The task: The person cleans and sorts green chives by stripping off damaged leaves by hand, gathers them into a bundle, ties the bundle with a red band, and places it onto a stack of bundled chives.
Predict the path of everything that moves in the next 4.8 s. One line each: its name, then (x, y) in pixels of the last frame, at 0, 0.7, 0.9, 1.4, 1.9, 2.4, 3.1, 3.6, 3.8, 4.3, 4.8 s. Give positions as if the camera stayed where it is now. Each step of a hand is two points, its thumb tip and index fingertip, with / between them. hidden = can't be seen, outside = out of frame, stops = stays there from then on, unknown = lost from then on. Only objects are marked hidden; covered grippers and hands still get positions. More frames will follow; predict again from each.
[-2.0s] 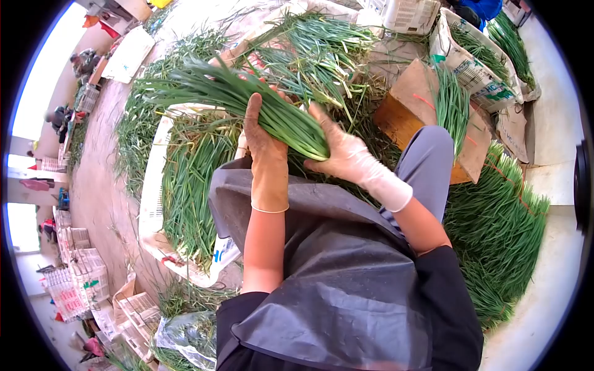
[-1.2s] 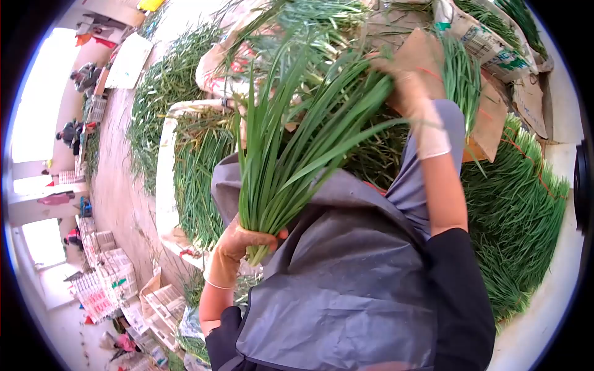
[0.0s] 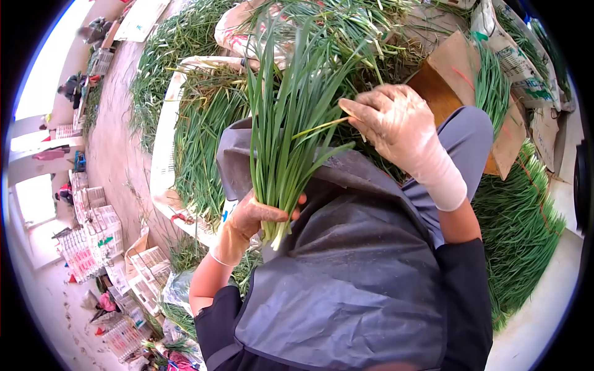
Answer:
large bunch of green chives: (283, 148) (285, 148) (286, 152) (295, 149) (259, 138) (258, 62) hidden (483, 97) (489, 97) (494, 91) (494, 91)
left hand: (286, 218)/(296, 185) (281, 222)/(299, 190) (280, 224)/(298, 191) (284, 219)/(300, 188) (242, 218)/(255, 186) (134, 124)/(197, 76) unknown
right hand: (355, 122)/(349, 105) (294, 137)/(299, 125) (305, 144)/(311, 124) (311, 154)/(308, 146) (422, 103)/(426, 97) (397, 63)/(392, 25) unknown

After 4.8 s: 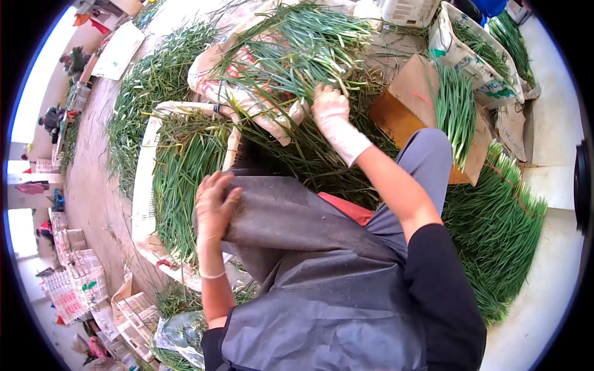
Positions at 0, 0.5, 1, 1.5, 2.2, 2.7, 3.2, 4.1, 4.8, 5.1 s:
small bunch of green chives: (311, 67) (288, 80) (293, 118) (280, 129) (262, 138) (267, 139) (268, 116) (258, 127) (236, 122) (256, 123)
left hand: (231, 188)/(224, 177) (259, 165)/(264, 160) (298, 145)/(301, 144) (290, 152)/(294, 151) (276, 159)/(283, 159) (291, 146)/(300, 148) (292, 123)/(299, 126) (287, 133)/(287, 135) (262, 128)/(253, 124) (284, 129)/(283, 133)
right hand: (318, 101)/(323, 92) (304, 102)/(305, 103) (319, 146)/(319, 147) (320, 142)/(317, 143) (342, 162)/(353, 155) (299, 184)/(306, 168) (324, 112)/(332, 112) (300, 149)/(302, 159) (291, 135)/(291, 143) (306, 138)/(307, 147)

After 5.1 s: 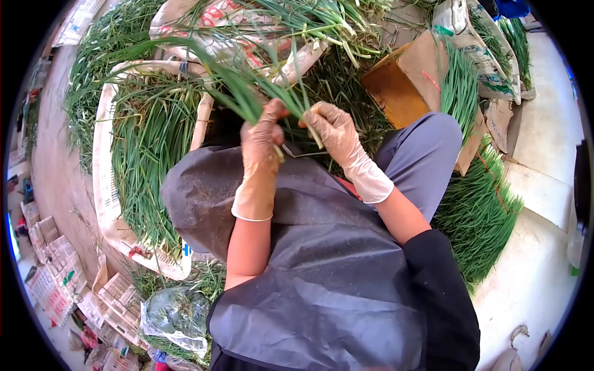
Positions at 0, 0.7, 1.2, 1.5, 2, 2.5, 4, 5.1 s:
small bunch of green chives: (239, 93) (258, 90) (220, 87) (236, 84) (256, 90) (263, 91) hidden (260, 87)
left hand: (279, 102)/(276, 107) (288, 105)/(284, 104) (233, 96)/(244, 90) (267, 99)/(273, 94) (287, 107)/(287, 105) (296, 111)/(292, 109) unknown
right hand: (308, 116)/(308, 127) (303, 118)/(312, 120) (310, 145)/(318, 142) (332, 47)/(336, 45) (298, 136)/(301, 131) (304, 103)/(302, 108) (320, 59)/(319, 68) (339, 126)/(340, 126)

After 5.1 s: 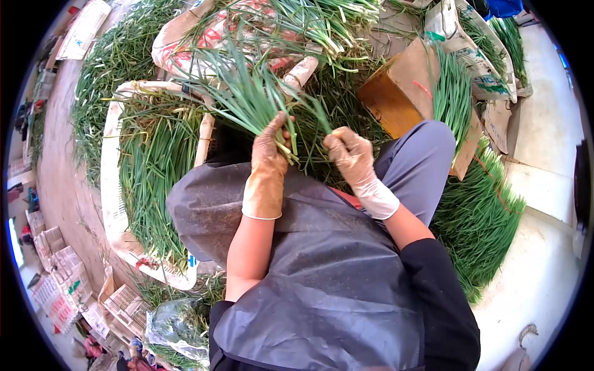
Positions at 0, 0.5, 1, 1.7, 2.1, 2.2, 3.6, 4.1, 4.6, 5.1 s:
small bunch of green chives: (255, 107) (249, 101) (207, 102) (256, 111) (232, 111) (240, 110) (229, 108) (241, 111) (238, 108) (249, 106)
left hand: (281, 115)/(283, 115) (278, 117)/(279, 112) (224, 112)/(239, 99) (288, 122)/(287, 123) (264, 113)/(264, 114) (272, 115)/(273, 116) (259, 110)/(263, 106) (282, 121)/(277, 115) (275, 113)/(272, 109) (286, 123)/(284, 120)
right hand: (330, 140)/(330, 141) (309, 102)/(317, 98) (315, 133)/(325, 134) (303, 145)/(303, 147) (335, 149)/(341, 147) (313, 129)/(311, 130) (296, 121)/(298, 125) (312, 131)/(307, 134) (309, 107)/(299, 122) (298, 134)/(298, 144)

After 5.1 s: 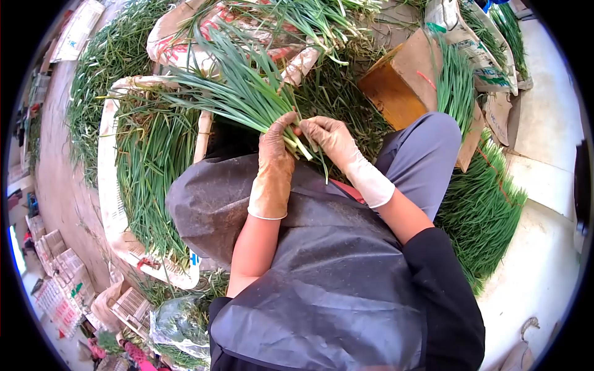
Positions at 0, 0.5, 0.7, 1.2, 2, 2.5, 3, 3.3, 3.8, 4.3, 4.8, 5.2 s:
small bunch of green chives: (251, 97) (239, 97) (224, 97) (251, 95) (233, 92) (192, 100) (250, 99) (235, 101) (230, 104) (242, 97) (221, 96) (221, 92)
left hand: (290, 114)/(287, 112) (280, 112)/(280, 106) (261, 107)/(257, 100) (294, 112)/(290, 108) (283, 115)/(283, 111) (226, 106)/(233, 100) (294, 108)/(296, 109) (274, 109)/(273, 109) (273, 110)/(267, 108) (282, 105)/(287, 101) (267, 109)/(273, 98) (258, 102)/(263, 98)
right hand: (303, 125)/(302, 136) (324, 120)/(332, 96) (305, 66)/(323, 58) (316, 135)/(320, 133) (263, 95)/(259, 86) (319, 18)/(324, 20) (313, 113)/(309, 121) (338, 118)/(341, 121) (319, 113)/(313, 119) (306, 102)/(307, 108) (349, 105)/(355, 97) (301, 54)/(308, 56)

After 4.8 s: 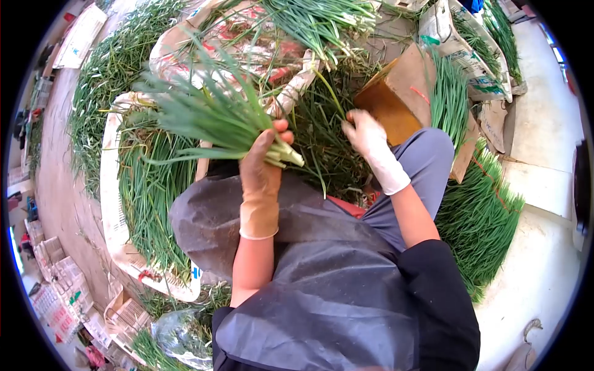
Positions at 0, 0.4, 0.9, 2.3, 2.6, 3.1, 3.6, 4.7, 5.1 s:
small bunch of green chives: (223, 119) (222, 114) (233, 120) (202, 131) (211, 124) (206, 123) (223, 119) (198, 129) (224, 118)
left hand: (266, 132)/(271, 121) (258, 124)/(262, 120) (276, 126)/(278, 122) (240, 130)/(240, 128) (253, 126)/(255, 120) (247, 124)/(248, 120) (265, 125)/(262, 120) (239, 129)/(242, 126) (265, 132)/(263, 126)
right hand: (345, 124)/(350, 116) (298, 76)/(305, 77) (305, 142)/(302, 131) (336, 168)/(339, 166) (283, 148)/(284, 138) (300, 85)/(308, 85) (297, 114)/(302, 113) (330, 168)/(331, 166) (291, 143)/(291, 140)

